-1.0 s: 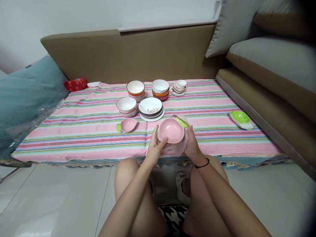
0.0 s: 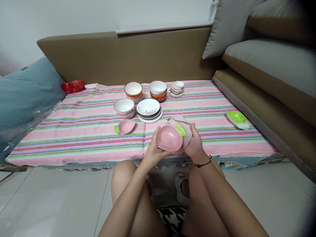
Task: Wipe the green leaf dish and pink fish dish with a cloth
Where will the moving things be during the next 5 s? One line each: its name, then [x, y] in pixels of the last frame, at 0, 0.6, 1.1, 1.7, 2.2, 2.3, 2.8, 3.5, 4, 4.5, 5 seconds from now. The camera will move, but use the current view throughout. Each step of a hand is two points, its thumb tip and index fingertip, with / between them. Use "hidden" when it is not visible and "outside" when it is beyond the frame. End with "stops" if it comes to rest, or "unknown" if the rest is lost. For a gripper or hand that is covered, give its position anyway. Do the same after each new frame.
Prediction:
large pink dish with green leaf handle: [170, 138] [163, 134] [167, 137] [165, 135] [167, 138] [168, 139] [170, 141] [169, 141] [168, 141] [167, 138] [170, 141]
pale pink cloth: [185, 132] [178, 139] [183, 134] [181, 131] [178, 132] [178, 133] [183, 139] [182, 140] [179, 135] [179, 138] [182, 136]
left hand: [174, 151]/[160, 126] [171, 145]/[153, 125] [172, 149]/[157, 127] [172, 148]/[155, 125] [173, 152]/[159, 127] [173, 154]/[160, 127] [174, 156]/[162, 128] [174, 155]/[162, 128] [173, 156]/[161, 128] [172, 154]/[160, 128] [174, 156]/[164, 129]
right hand: [193, 121]/[176, 120] [188, 122]/[172, 119] [191, 121]/[175, 118] [183, 129]/[179, 120] [178, 130]/[178, 126] [177, 131]/[180, 126] [180, 126]/[182, 134] [180, 126]/[184, 135] [177, 129]/[174, 127] [178, 129]/[175, 127] [178, 127]/[177, 129]

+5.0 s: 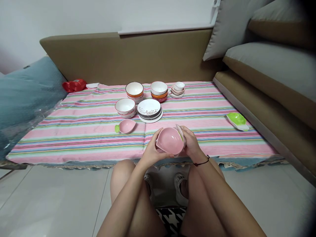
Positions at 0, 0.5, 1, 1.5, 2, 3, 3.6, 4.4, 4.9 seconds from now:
large pink dish with green leaf handle: [170, 141] [164, 135] [166, 136] [167, 138] [169, 141] [165, 137] [172, 145] [161, 136] [164, 137]
pale pink cloth: [182, 136] [177, 138] [178, 138] [180, 135] [180, 134] [177, 141] [180, 132] [177, 128] [176, 133]
left hand: [174, 156]/[164, 130] [170, 147]/[155, 125] [172, 150]/[157, 125] [172, 153]/[159, 126] [173, 158]/[163, 129] [172, 149]/[155, 128] [162, 138]/[168, 135] [150, 133]/[153, 128] [152, 134]/[154, 126]
right hand: [179, 127]/[177, 129] [177, 130]/[175, 124] [178, 129]/[178, 127] [178, 130]/[178, 126] [178, 131]/[178, 127] [177, 130]/[177, 130] [179, 128]/[179, 128] [186, 123]/[178, 122] [184, 126]/[175, 125]

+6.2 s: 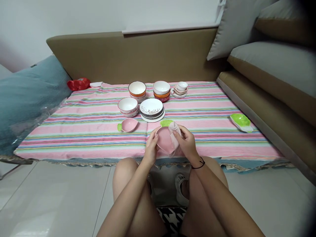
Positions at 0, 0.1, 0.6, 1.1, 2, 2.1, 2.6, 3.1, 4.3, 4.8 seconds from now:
pale pink cloth: [175, 135] [175, 135] [177, 136] [177, 143] [177, 141] [178, 143] [176, 140] [178, 138] [177, 144] [172, 146]
left hand: [159, 134]/[161, 127] [159, 134]/[161, 127] [161, 135]/[164, 129] [163, 136]/[167, 130] [161, 134]/[166, 130] [160, 134]/[165, 130] [158, 133]/[163, 128] [162, 135]/[162, 126] [169, 142]/[166, 137] [168, 144]/[160, 137]
right hand: [174, 131]/[173, 127] [174, 132]/[173, 130] [176, 132]/[178, 141] [174, 134]/[182, 141] [174, 133]/[180, 141] [175, 132]/[179, 141] [176, 133]/[176, 137] [177, 132]/[179, 136] [171, 134]/[178, 138] [166, 136]/[169, 136]

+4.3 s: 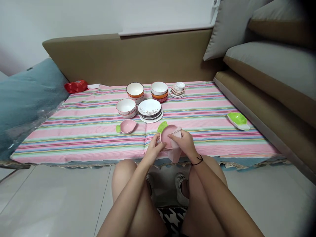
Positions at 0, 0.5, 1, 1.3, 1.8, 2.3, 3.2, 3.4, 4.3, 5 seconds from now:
large pink dish with green leaf handle: [170, 136] [162, 140] [162, 138] [165, 139] [167, 152] [164, 140] [166, 140] [164, 140] [167, 141] [166, 133]
pale pink cloth: [175, 144] [171, 146] [170, 145] [171, 144] [172, 153] [171, 146] [175, 144] [175, 144] [174, 141] [173, 132]
left hand: [168, 142]/[165, 137] [166, 144]/[159, 138] [165, 141]/[160, 135] [165, 136]/[162, 142] [163, 138]/[164, 155] [158, 134]/[164, 135] [157, 132]/[161, 136] [154, 131]/[156, 141] [157, 135]/[162, 132] [160, 134]/[161, 129]
right hand: [169, 135]/[176, 138] [165, 136]/[168, 137] [168, 135]/[171, 139] [170, 134]/[176, 139] [166, 142]/[174, 146] [170, 133]/[176, 140] [172, 133]/[180, 140] [173, 133]/[181, 140] [170, 135]/[175, 138] [171, 132]/[174, 134]

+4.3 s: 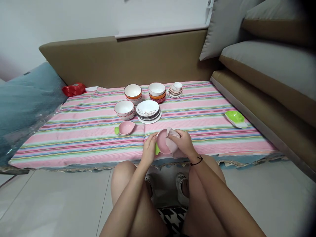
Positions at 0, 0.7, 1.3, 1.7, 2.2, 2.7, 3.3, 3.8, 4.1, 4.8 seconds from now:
large pink dish with green leaf handle: [166, 142] [164, 133] [163, 138] [163, 136] [163, 135] [164, 140] [167, 148] [163, 145] stops
pale pink cloth: [173, 141] [172, 133] [169, 134] [168, 133] [167, 133] [170, 133] [166, 135] [165, 137] [160, 142] [163, 140]
right hand: [168, 135]/[173, 139] [170, 132]/[172, 135] [166, 134]/[167, 134] [162, 137]/[165, 133] [160, 139]/[167, 134] [163, 137]/[171, 137] [166, 136]/[166, 136] [173, 139]/[163, 139] [167, 144]/[159, 147] [161, 147]/[159, 152]

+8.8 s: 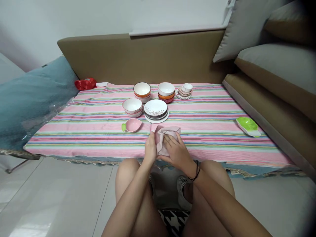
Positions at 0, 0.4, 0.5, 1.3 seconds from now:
large pink dish with green leaf handle: [165, 140] [163, 139] [163, 139] [162, 147]
pale pink cloth: [167, 139] [166, 140] [166, 140] [164, 145]
left hand: [153, 131]/[159, 132] [150, 131]/[155, 132] [150, 130]/[156, 134] [156, 131]/[162, 139]
right hand: [157, 157]/[160, 138] [155, 163]/[155, 150] [155, 163]/[155, 150] [162, 160]/[159, 143]

